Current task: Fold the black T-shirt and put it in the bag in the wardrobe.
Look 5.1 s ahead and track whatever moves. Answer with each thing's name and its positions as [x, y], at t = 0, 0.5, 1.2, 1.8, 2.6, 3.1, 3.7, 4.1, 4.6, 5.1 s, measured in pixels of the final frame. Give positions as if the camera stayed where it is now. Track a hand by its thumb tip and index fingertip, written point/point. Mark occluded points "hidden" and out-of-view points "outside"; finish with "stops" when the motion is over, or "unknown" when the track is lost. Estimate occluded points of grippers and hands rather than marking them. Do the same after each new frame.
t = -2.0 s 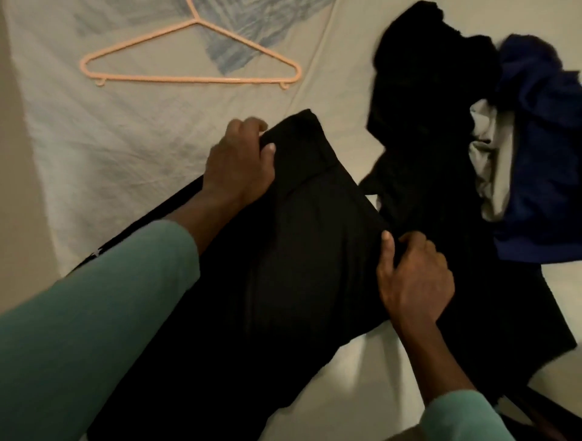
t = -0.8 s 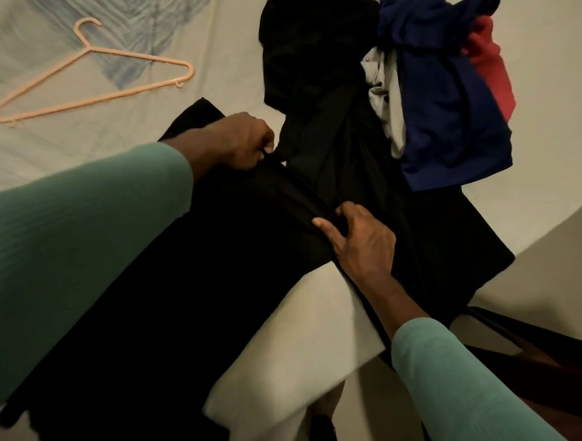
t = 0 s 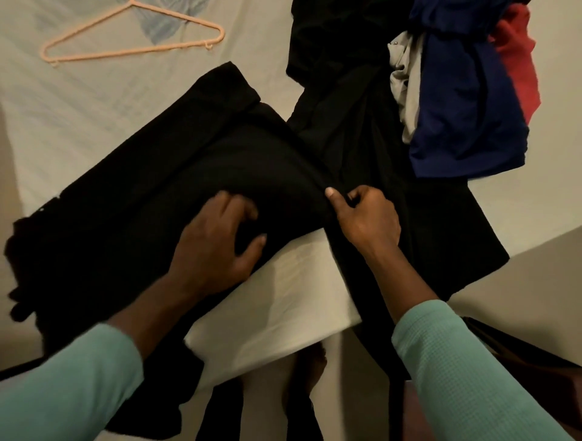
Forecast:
black T-shirt with white lettering: [168, 214] [163, 229] [170, 234] [150, 219] [138, 203] [188, 209] [217, 199] [131, 194] [149, 202] [145, 201]
left hand: [257, 249]/[248, 224] [189, 333]/[201, 301] [177, 361]/[185, 341] [99, 259]/[110, 251] [222, 130]/[217, 138] [243, 116]/[239, 123] [262, 106]/[261, 106] [216, 131]/[204, 121] [124, 305]/[116, 274] [34, 298]/outside
right hand: [330, 190]/[346, 208] [354, 199]/[353, 192] [374, 204]/[364, 190] [258, 106]/[253, 109] [311, 145]/[312, 136] [307, 144]/[312, 150] [320, 151]/[322, 152] [247, 162]/[247, 144] [198, 205]/[214, 169] [58, 266]/[54, 219]

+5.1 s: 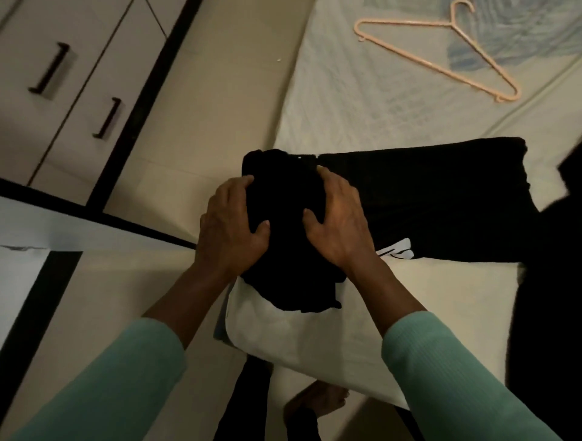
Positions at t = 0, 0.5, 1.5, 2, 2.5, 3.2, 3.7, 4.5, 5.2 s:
black T-shirt with white lettering: [387, 200] [375, 204] [366, 205] [364, 205] [378, 206] [365, 193] [374, 204] [386, 206] [370, 183]
left hand: [270, 219]/[251, 182] [257, 216]/[249, 207] [250, 147]/[249, 156] [253, 159]/[251, 165] [240, 164]/[237, 159] [264, 237]/[258, 208] [237, 236]/[239, 232] [242, 172]/[242, 174] [293, 286]/[283, 254]
right hand: [303, 209]/[319, 169] [322, 182]/[318, 190] [300, 196]/[300, 199] [288, 210]/[297, 222] [286, 208]/[296, 200] [318, 215]/[316, 214] [305, 242]/[307, 233] [325, 182]/[324, 184] [364, 219]/[347, 198]

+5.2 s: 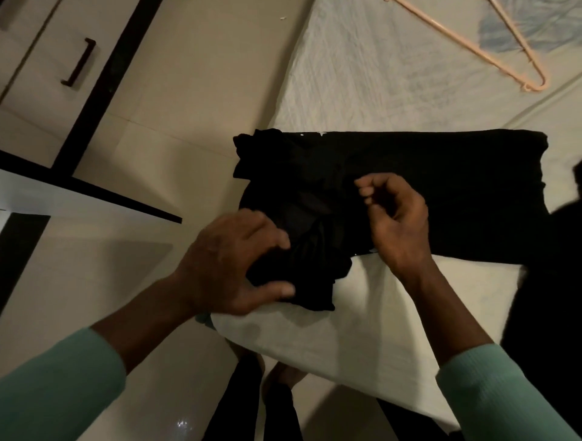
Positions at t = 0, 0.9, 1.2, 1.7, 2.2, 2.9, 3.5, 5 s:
black T-shirt with white lettering: [387, 168] [410, 190] [406, 194] [422, 180] [423, 192] [405, 189] [393, 193] [395, 211]
left hand: [291, 278]/[281, 240] [239, 204]/[245, 208] [233, 197]/[241, 215] [242, 182]/[245, 172] [239, 169]/[241, 175] [261, 179]/[259, 167] [372, 198]/[371, 188] [514, 170]/[487, 168]
right hand: [373, 208]/[358, 183] [330, 158]/[331, 170] [338, 154]/[336, 163] [353, 166]/[346, 155] [361, 171]/[346, 182] [344, 199]/[337, 177] [487, 207]/[492, 194] [448, 221]/[512, 228]

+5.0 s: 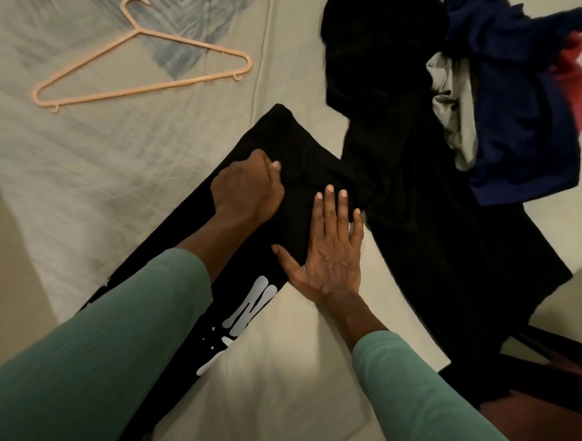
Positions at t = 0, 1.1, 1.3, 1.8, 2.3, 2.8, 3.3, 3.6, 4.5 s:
black T-shirt with white lettering: [227, 282] [205, 263] [190, 296] [186, 292] [220, 239] [215, 255] [217, 256] [234, 190] [226, 238]
left hand: [280, 158]/[266, 168] [290, 164]/[290, 142] [250, 176]/[256, 173] [222, 169]/[224, 139] [244, 102]/[240, 93] [192, 187]/[181, 170] [202, 175]/[214, 159] [187, 125]/[186, 111] [174, 167]/[178, 187]
right hand: [277, 240]/[326, 194] [341, 192]/[343, 176] [311, 243]/[307, 225] [300, 238]/[317, 227] [340, 161]/[348, 162] [294, 245]/[304, 238] [292, 213]/[303, 217] [314, 148]/[320, 140] [308, 202]/[306, 226]

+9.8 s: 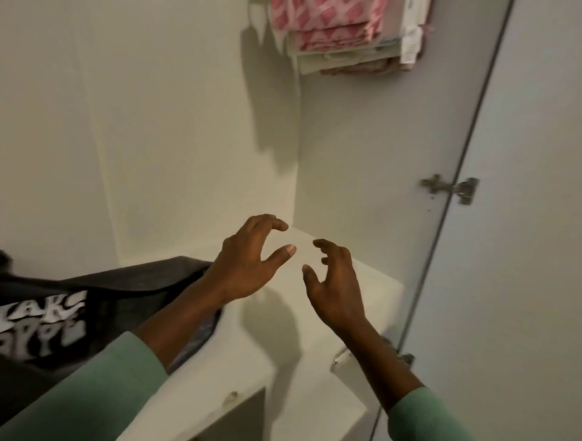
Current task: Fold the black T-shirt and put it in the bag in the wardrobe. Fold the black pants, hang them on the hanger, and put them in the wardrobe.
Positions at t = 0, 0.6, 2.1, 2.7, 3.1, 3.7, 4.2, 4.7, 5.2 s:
left hand: [292, 246]/[287, 227] outside outside outside unknown
right hand: [307, 266]/[317, 240] outside unknown

